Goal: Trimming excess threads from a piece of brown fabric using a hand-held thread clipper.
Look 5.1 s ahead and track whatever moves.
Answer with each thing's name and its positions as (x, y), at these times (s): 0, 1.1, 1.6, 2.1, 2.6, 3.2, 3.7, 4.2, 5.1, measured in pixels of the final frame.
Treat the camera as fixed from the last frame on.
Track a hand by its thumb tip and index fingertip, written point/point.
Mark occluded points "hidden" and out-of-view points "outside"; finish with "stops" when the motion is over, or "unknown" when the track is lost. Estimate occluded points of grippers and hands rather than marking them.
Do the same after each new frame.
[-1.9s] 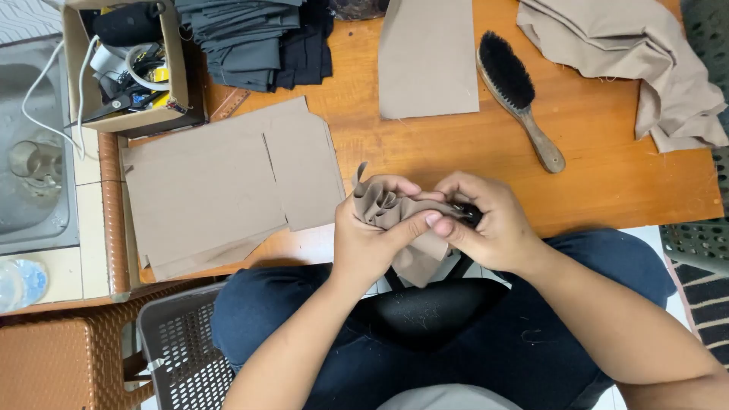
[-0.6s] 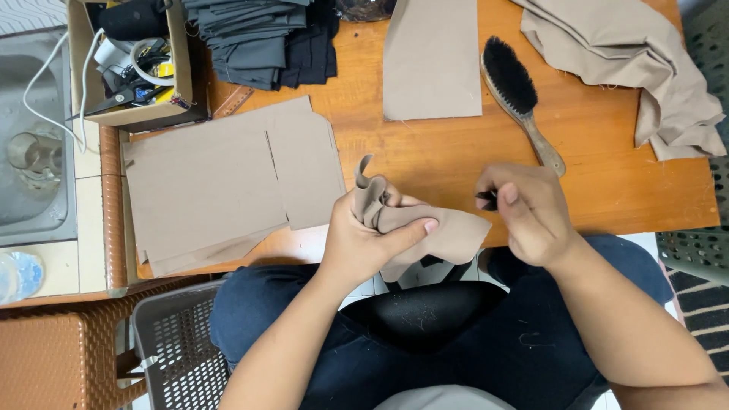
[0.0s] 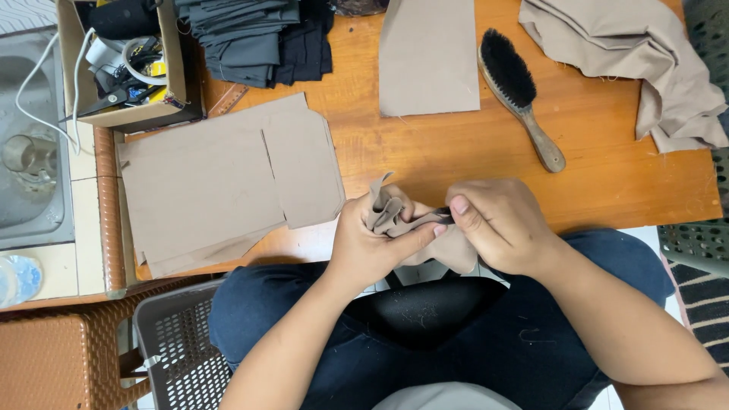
black thread clipper: (451, 215) (455, 210) (492, 197) (466, 196) (457, 208) (461, 203) (462, 204) (456, 206) (455, 207)
left hand: (438, 231)/(405, 229) (434, 230)/(401, 230) (424, 215)/(395, 193) (422, 222)/(390, 208) (431, 213)/(395, 209) (437, 213)/(400, 211) (423, 216)/(394, 209) (429, 217)/(400, 208) (438, 218)/(409, 211)
right hand: (462, 194)/(451, 224) (464, 185)/(460, 229) (452, 206)/(464, 205) (472, 181)/(444, 196) (448, 199)/(426, 195) (449, 194)/(429, 194) (452, 194)/(428, 192) (446, 197)/(425, 193) (447, 198)/(425, 193)

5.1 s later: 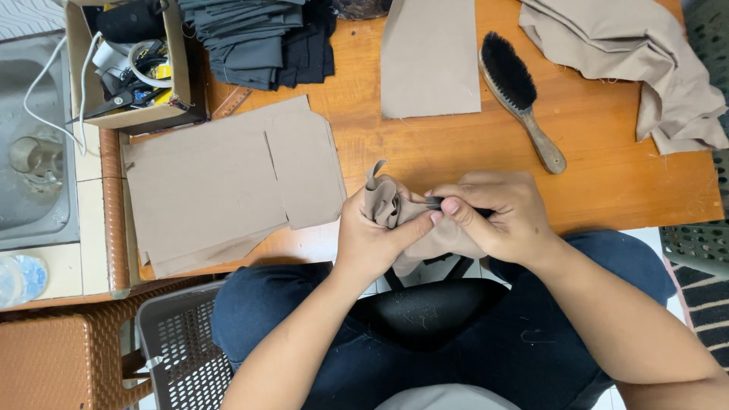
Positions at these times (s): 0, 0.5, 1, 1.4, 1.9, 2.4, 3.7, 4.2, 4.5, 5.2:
black thread clipper: (456, 206) (455, 206) (456, 203) (484, 204) (495, 194) (481, 209) (448, 209) stops
left hand: (439, 217)/(410, 210) (437, 218)/(409, 210) (434, 220)/(406, 209) (422, 207)/(397, 199) (392, 175)/(412, 185) (427, 214)/(402, 187) (432, 222)/(396, 205) stops
right hand: (448, 197)/(426, 193) (445, 195)/(424, 198) (444, 190)/(427, 200) (435, 213)/(441, 194) (452, 200)/(457, 200) (438, 216)/(439, 207) (456, 184)/(454, 227) (455, 188)/(445, 221) (454, 187)/(447, 222) (451, 189)/(442, 219)

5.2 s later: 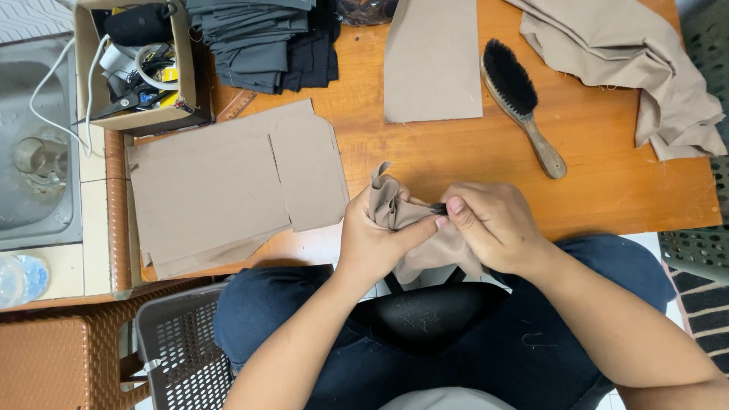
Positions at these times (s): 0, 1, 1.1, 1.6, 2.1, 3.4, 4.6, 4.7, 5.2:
black thread clipper: (447, 210) (443, 208) (443, 208) (454, 195) (454, 203) (451, 207) stops
left hand: (433, 222)/(399, 208) (438, 224)/(407, 208) (439, 223)/(408, 207) (411, 202)/(397, 190) (431, 213)/(397, 212) (434, 218)/(404, 213) (442, 226)/(410, 219) stops
right hand: (456, 192)/(446, 221) (456, 192)/(443, 219) (455, 193)/(443, 217) (465, 184)/(452, 204) (468, 187)/(451, 210) (467, 192)/(444, 204) (459, 193)/(441, 214) stops

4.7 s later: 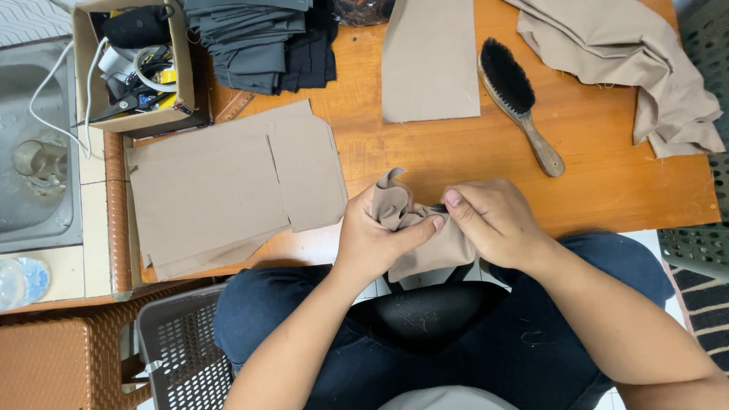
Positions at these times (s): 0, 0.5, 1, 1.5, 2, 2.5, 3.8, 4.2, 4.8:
brown fabric piece: (424, 233) (422, 234) (420, 233) (419, 233) (418, 229) (417, 218) (416, 228) stops
black thread clipper: (444, 208) (444, 206) (440, 204) (439, 203) (482, 198) (499, 197) (446, 213) stops
left hand: (437, 225)/(408, 218) (436, 222)/(407, 215) (431, 219)/(404, 213) (432, 219)/(405, 211) (422, 205)/(394, 198) (380, 178)/(388, 193) (421, 220)/(396, 202) stops
right hand: (456, 193)/(439, 214) (457, 193)/(440, 210) (454, 190)/(436, 201) (452, 192)/(439, 205) (444, 204)/(443, 200) (468, 205)/(470, 212) (458, 197)/(440, 235) (452, 195)/(452, 239) (451, 192)/(442, 234)

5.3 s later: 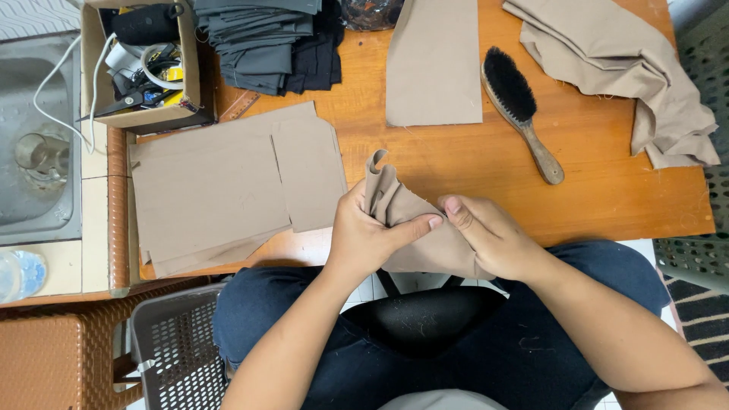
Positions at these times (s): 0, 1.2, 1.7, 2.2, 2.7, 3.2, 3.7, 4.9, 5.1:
black thread clipper: (444, 212) (444, 210) (444, 209) (444, 208) (444, 209) (445, 208) (444, 207) (446, 207) (460, 219)
left hand: (428, 220)/(404, 203) (431, 224)/(408, 205) (427, 224)/(407, 204) (428, 222)/(406, 204) (429, 221)/(405, 204) (435, 221)/(412, 201) (439, 221)/(414, 198) (436, 225)/(412, 201) (449, 224)/(425, 193)
right hand: (456, 196)/(439, 231) (459, 196)/(445, 230) (457, 197)/(437, 221) (454, 197)/(431, 221) (455, 196)/(431, 217) (453, 194)/(435, 223) (451, 193)/(428, 219) (454, 190)/(444, 222) (456, 175)/(441, 219)

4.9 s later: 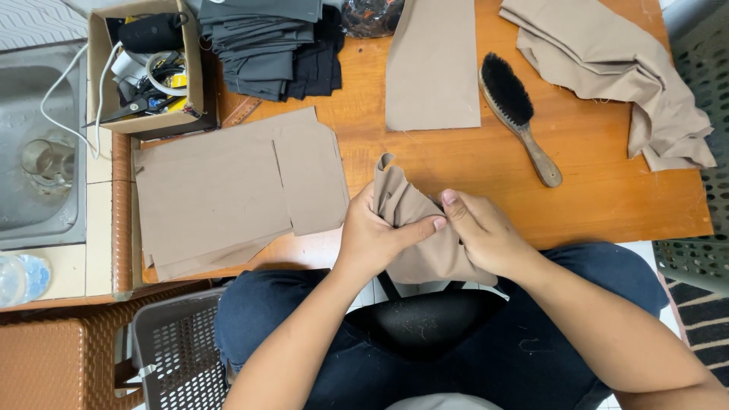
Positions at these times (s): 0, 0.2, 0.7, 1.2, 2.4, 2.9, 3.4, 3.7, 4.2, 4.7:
brown fabric piece: (423, 229) (422, 229) (413, 227) (406, 217) (420, 238) (415, 229) (412, 224) (418, 226) (419, 227) (424, 228)
black thread clipper: (444, 210) (457, 220) (494, 208) (504, 213) (489, 227) (493, 223) (484, 210) (487, 201) (482, 204) (485, 198)
left hand: (434, 226)/(410, 203) (447, 225)/(423, 195) (389, 177)/(407, 188) (348, 165)/(360, 172) (398, 196)/(417, 210) (444, 240)/(411, 218) (436, 235)/(409, 226) (439, 236)/(411, 222) (445, 239)/(413, 228) (449, 243)/(415, 228)
right hand: (452, 193)/(443, 224) (453, 177)/(439, 221) (449, 224)/(493, 220) (464, 233)/(505, 228) (452, 240)/(490, 240) (452, 243)/(497, 236) (439, 228)/(482, 220) (443, 210)/(484, 215) (438, 223)/(479, 216) (442, 210)/(479, 212)

